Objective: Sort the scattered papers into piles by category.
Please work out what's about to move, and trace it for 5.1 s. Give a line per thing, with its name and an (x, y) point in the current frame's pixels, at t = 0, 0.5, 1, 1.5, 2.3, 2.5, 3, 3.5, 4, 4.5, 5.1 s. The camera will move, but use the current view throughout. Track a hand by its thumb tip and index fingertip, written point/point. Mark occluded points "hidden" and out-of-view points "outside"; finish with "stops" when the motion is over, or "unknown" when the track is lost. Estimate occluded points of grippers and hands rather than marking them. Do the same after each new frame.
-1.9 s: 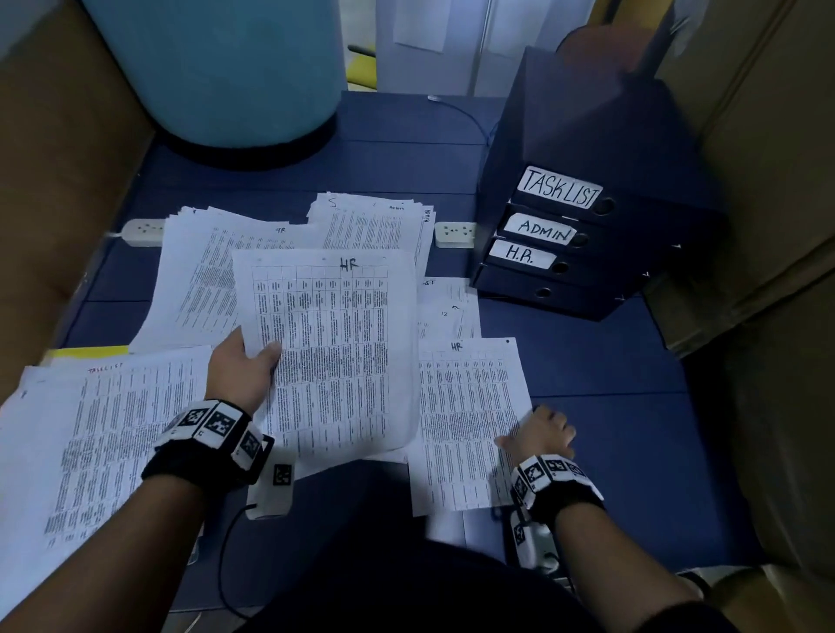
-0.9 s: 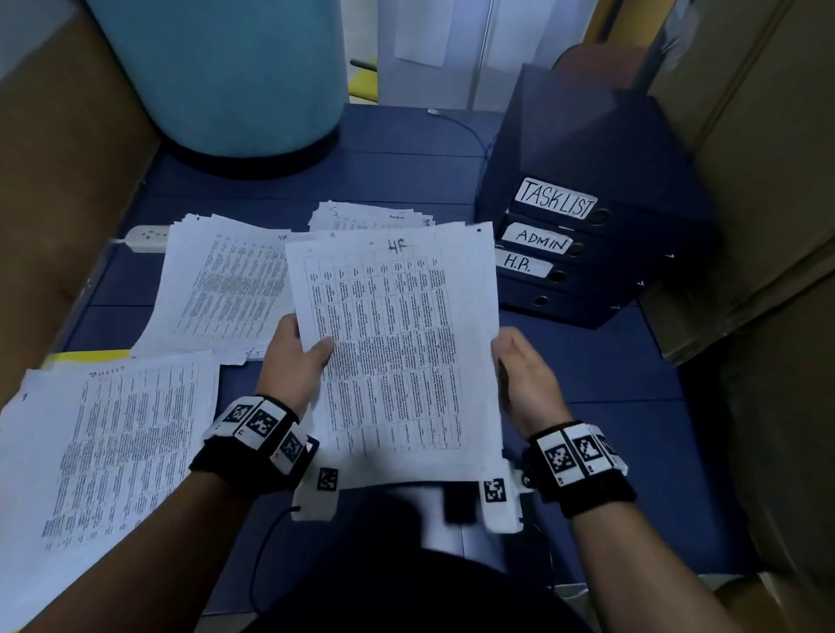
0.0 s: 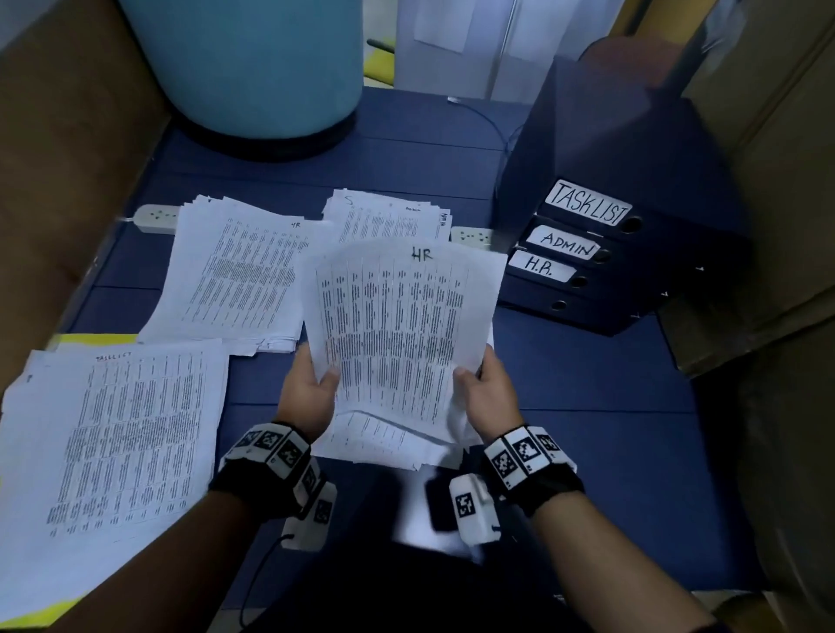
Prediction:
printed sheet marked HR: (395, 339) (327, 304) (245, 276) (238, 274) stops
stack of mixed papers: (398, 437) (398, 437) (398, 437) (372, 364) (465, 459) (471, 466) (468, 466) (454, 457) stops
sheet marked ADMIN in red: hidden (350, 374) (350, 374) (366, 375) (458, 466) (463, 468) (468, 472) (480, 470) (522, 450) (430, 415) (391, 425)
sheet marked ADMIN in red: hidden hidden hidden hidden hidden hidden hidden hidden (433, 489) (433, 489) (495, 469)
left hand: (332, 365)/(328, 340) (234, 339)/(229, 326) (192, 373)/(191, 357) (322, 381)/(318, 353) (385, 441)/(381, 411) (396, 446)/(392, 416) (411, 472)/(398, 427) (411, 480)/(402, 428) (419, 455)/(410, 412) (369, 406)/(373, 390) (331, 428)/(336, 405)
right hand: (459, 370)/(452, 351) (381, 359)/(371, 346) (280, 308)/(295, 312) (454, 376)/(513, 378) (527, 465)/(547, 452) (523, 457)/(558, 439) (502, 476)/(535, 449) (550, 464)/(547, 471) (586, 459)/(578, 459) (529, 433)/(526, 433) (526, 486)/(551, 471)

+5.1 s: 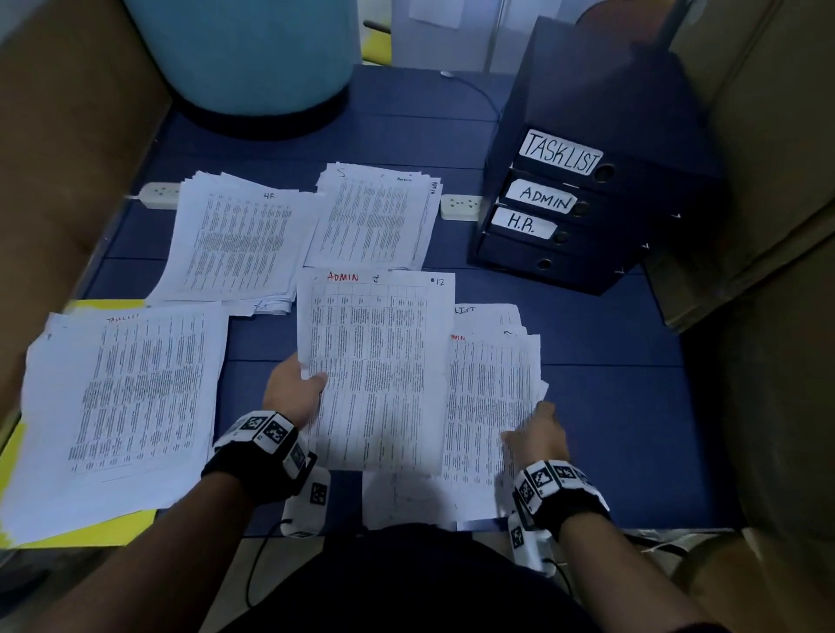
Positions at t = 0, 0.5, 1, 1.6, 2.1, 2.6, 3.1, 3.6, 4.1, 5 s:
sheet marked ADMIN in red: (376, 372) (407, 371) (314, 365) (263, 286) (348, 220) stops
sheet marked ADMIN in red: (480, 418) (493, 352) (331, 351) (305, 278) (362, 222) hidden hidden hidden hidden hidden
sheet marked Admin in black: hidden hidden (433, 410) (433, 410) (433, 410) (433, 410) (435, 424) (442, 389) (447, 357) (562, 300)
sheet marked ADMIN in red: hidden hidden hidden hidden hidden hidden hidden (371, 409) (365, 383) (383, 336)
left hand: (319, 373)/(325, 354) (349, 366)/(353, 355) (263, 369)/(261, 356) (221, 342)/(218, 332) (228, 354)/(230, 342) (293, 352)/(294, 342) (367, 410)/(371, 389) (366, 390)/(350, 355) (381, 355)/(357, 325) (322, 326)/(329, 317)
right hand: (509, 432)/(534, 418) (508, 353)/(494, 342) (388, 378)/(392, 371) (374, 330)/(365, 320) (404, 254)/(408, 257) (431, 338)/(440, 349) (475, 450)/(512, 441) (505, 398)/(500, 398) (509, 376)/(501, 373) (599, 347)/(598, 348)

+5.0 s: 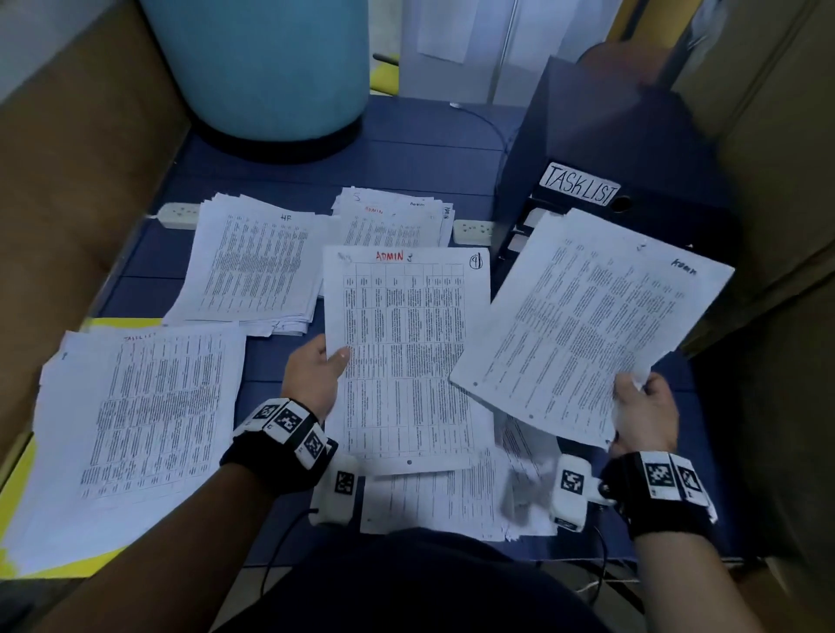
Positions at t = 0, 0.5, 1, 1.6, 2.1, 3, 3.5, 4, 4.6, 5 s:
sheet marked Admin in black: (587, 326) (436, 367) (400, 324) (390, 226) (385, 243) (385, 243) (385, 243) hidden hidden hidden
sheet marked ADMIN in red: (407, 359) (421, 361) (397, 323) (392, 227) hidden hidden hidden hidden hidden hidden
sheet marked Admin in black: (437, 502) (437, 502) (437, 502) (437, 502) (437, 502) (425, 414) (363, 361) (387, 240) (381, 250) (381, 250)
sheet marked TASK LIST: hidden hidden hidden hidden hidden hidden (470, 423) (470, 423) (470, 423) (452, 427)
left hand: (347, 348)/(354, 340) (357, 351)/(367, 341) (339, 339)/(337, 324) (306, 308)/(304, 300) (345, 344)/(348, 332) (379, 395)/(342, 365) (311, 373)/(308, 361) (275, 371)/(276, 360) (327, 356)/(328, 343) (398, 408)/(401, 394)
right hand: (621, 373)/(621, 374) (503, 373)/(498, 362) (458, 343)/(469, 333) (434, 280)/(430, 274) (458, 310)/(466, 317) (476, 406)/(467, 389) (437, 406)/(425, 397) (435, 285)/(427, 280) (458, 317)/(471, 319) (498, 443)/(530, 425)

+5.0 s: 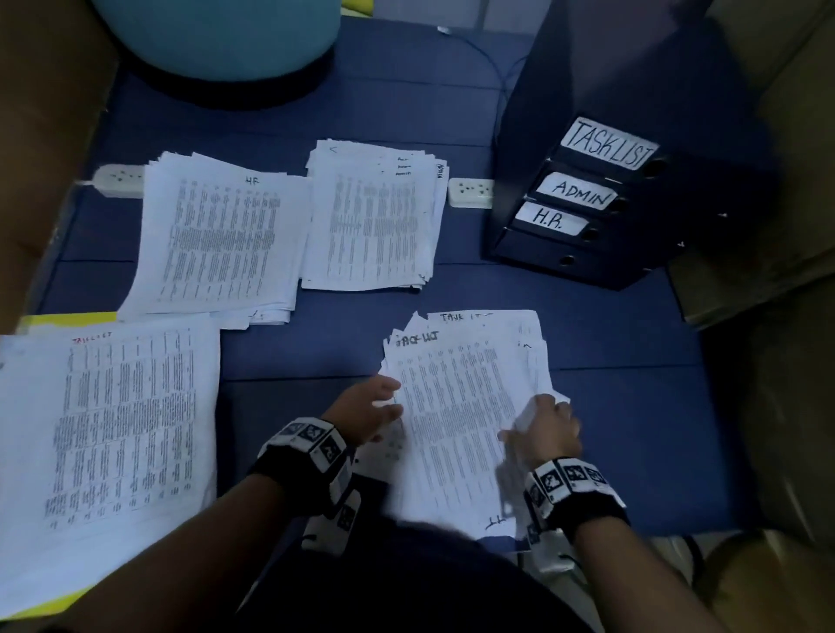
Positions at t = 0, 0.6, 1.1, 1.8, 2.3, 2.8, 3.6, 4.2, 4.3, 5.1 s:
sheet marked TASK LIST: (459, 424) (500, 382) (493, 336) (491, 325) (312, 378) (141, 417) (100, 438) stops
sheet marked IT with red heading: (483, 519) (460, 462) (430, 387) (388, 385) (282, 411) (49, 472) hidden hidden hidden hidden
sheet with large lowercase admin heading: hidden hidden hidden hidden (497, 409) (497, 409) (473, 427) (487, 404) (494, 390) (605, 348)
sheet marked ADMIN in black capitals: hidden hidden hidden hidden hidden hidden hidden (419, 431) (417, 416) (425, 389)
left hand: (399, 405)/(402, 389) (408, 419)/(395, 386) (397, 365)/(410, 348) (357, 362)/(368, 346) (244, 426)/(231, 405) outside (399, 425)/(400, 399) (419, 423)/(403, 387) (415, 411)/(402, 376) (354, 375)/(361, 370)
right hand: (505, 432)/(537, 411) (559, 406)/(556, 397) (557, 369)/(550, 391) (555, 364)/(544, 376) (384, 388)/(373, 387) (196, 431)/(202, 433) (509, 433)/(537, 439) (544, 414)/(542, 407) (554, 405)/(547, 393) (637, 396)/(625, 401)

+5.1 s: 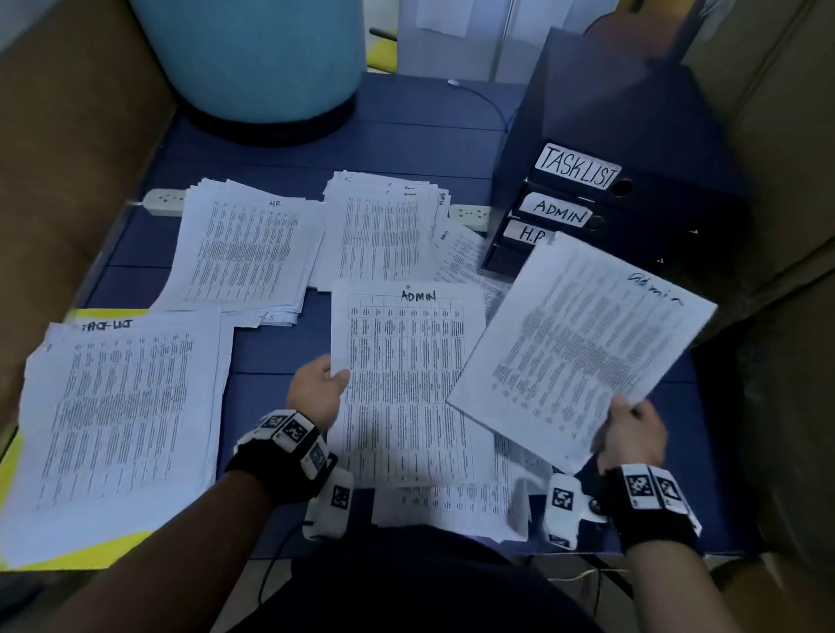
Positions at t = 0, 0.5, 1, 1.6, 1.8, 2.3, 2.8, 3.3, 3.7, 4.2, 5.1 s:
sheet marked Admin in black: (467, 268) (467, 268) (467, 268) (467, 268) (472, 261) (469, 223) (445, 222) (472, 270) (453, 214) (384, 247) (379, 226)
sheet with large lowercase admin heading: (583, 352) (428, 391) (391, 290) (378, 227) stops
sheet marked ADMIN in black capitals: (411, 385) (415, 397) (382, 287) (373, 228) hidden hidden hidden hidden hidden hidden hidden
left hand: (345, 367)/(352, 364) (358, 361)/(371, 360) (328, 317)/(327, 313) (323, 293)/(316, 282) (329, 298)/(329, 289) (419, 311)/(410, 271) (417, 303)/(400, 263) (394, 323)/(401, 291) (422, 286)/(412, 271) (354, 273)/(354, 269) (391, 353)/(389, 346)
right hand: (616, 401)/(605, 406) (491, 387)/(492, 390) (441, 331)/(445, 332) (418, 254)/(429, 260) (418, 299)/(452, 271) (468, 263)/(466, 262) (397, 262)/(392, 269) (422, 320)/(449, 308) (419, 292)/(415, 286) (438, 273)/(450, 270) (441, 314)/(454, 303)

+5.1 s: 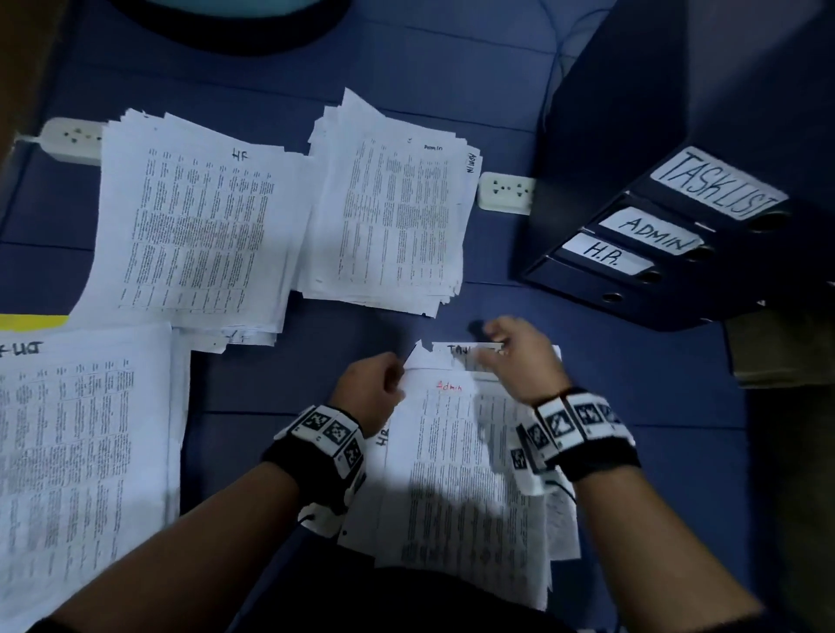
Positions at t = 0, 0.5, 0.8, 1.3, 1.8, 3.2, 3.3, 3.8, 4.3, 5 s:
sheet marked Admin in black: (391, 215) (391, 215) (391, 215) (391, 215) (391, 215) (574, 327) (595, 330) (465, 304) (352, 322) (385, 219)
hole-punched sheet marked Admin in red: (463, 483) (445, 478) (492, 449) (531, 456) (680, 457) (398, 390) (390, 380) (419, 411) (346, 349) (375, 221)
sheet with sideways Admin label: hidden hidden (411, 551) (405, 445) (428, 438) (401, 403) (393, 393) (416, 415) (352, 352) (378, 225)
left hand: (400, 391)/(398, 384) (355, 382)/(357, 376) (360, 415)/(342, 374) (377, 430)/(399, 410) (342, 419)/(359, 408) (346, 381)/(316, 303) (335, 375)/(345, 322) (427, 445)/(419, 372) (286, 352)/(241, 299) (302, 343)/(304, 315)
right hand: (469, 349)/(483, 328) (507, 451)/(509, 439) (557, 453)/(551, 442) (611, 457)/(606, 484) (757, 496)/(741, 489) (603, 382)/(591, 380) (612, 368)/(605, 381) (479, 345)/(476, 374) (443, 392)/(430, 370) (422, 250)/(435, 253)

